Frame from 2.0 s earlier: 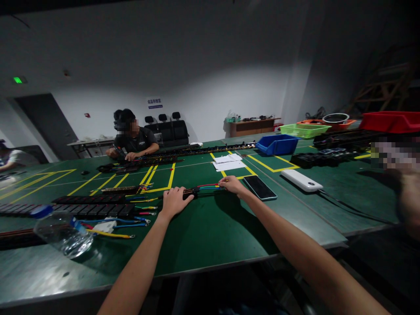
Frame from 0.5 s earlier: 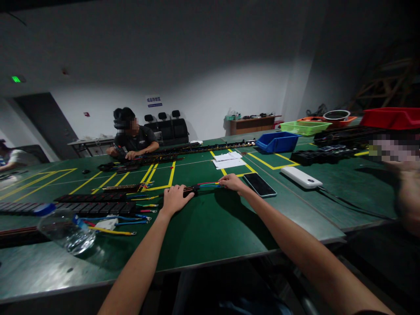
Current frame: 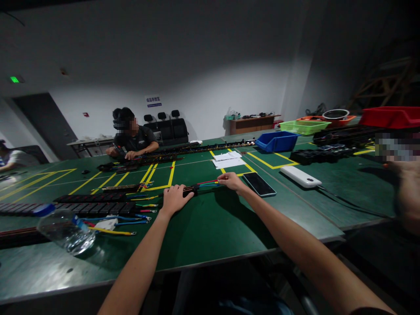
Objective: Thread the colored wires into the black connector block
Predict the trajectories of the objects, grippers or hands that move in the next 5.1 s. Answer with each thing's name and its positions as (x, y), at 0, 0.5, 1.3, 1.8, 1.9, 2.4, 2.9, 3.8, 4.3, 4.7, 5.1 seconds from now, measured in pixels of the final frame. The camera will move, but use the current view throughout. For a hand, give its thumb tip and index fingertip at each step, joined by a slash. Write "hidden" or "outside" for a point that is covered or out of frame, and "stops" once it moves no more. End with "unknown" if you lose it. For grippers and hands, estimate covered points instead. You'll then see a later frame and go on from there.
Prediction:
right hand: (218, 182)/(217, 180) (218, 182)/(217, 183) (219, 180)/(217, 178) (219, 181)/(217, 182) (220, 181)/(217, 182) (218, 182)/(218, 186) (220, 180)/(218, 181) (215, 181)/(224, 186) (215, 182)/(224, 187) (215, 179)/(221, 183) (216, 181)/(220, 184)

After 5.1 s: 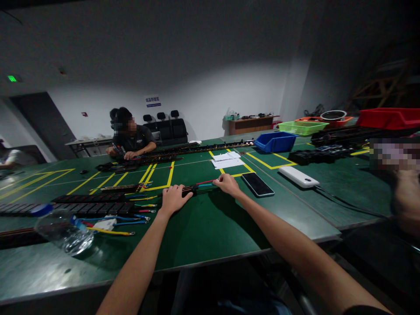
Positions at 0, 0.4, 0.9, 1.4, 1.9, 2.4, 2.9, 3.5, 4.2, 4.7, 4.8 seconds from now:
right hand: (214, 181)/(219, 184) (216, 177)/(220, 182) (216, 176)/(215, 175) (214, 179)/(215, 181) (214, 179)/(216, 184) (215, 179)/(216, 181) (214, 177)/(216, 177) (216, 176)/(219, 186) (216, 177)/(220, 188) (216, 175)/(215, 177) (216, 176)/(217, 174)

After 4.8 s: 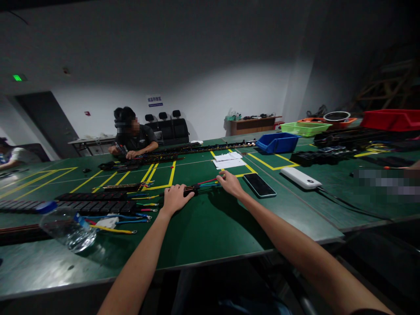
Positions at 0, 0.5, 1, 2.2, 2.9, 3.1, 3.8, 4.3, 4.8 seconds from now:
right hand: (217, 176)/(218, 175) (216, 180)/(218, 186) (219, 175)/(217, 173) (216, 177)/(214, 171) (217, 176)/(215, 174) (218, 175)/(211, 170) (216, 177)/(217, 184) (213, 177)/(211, 168) (216, 177)/(217, 184)

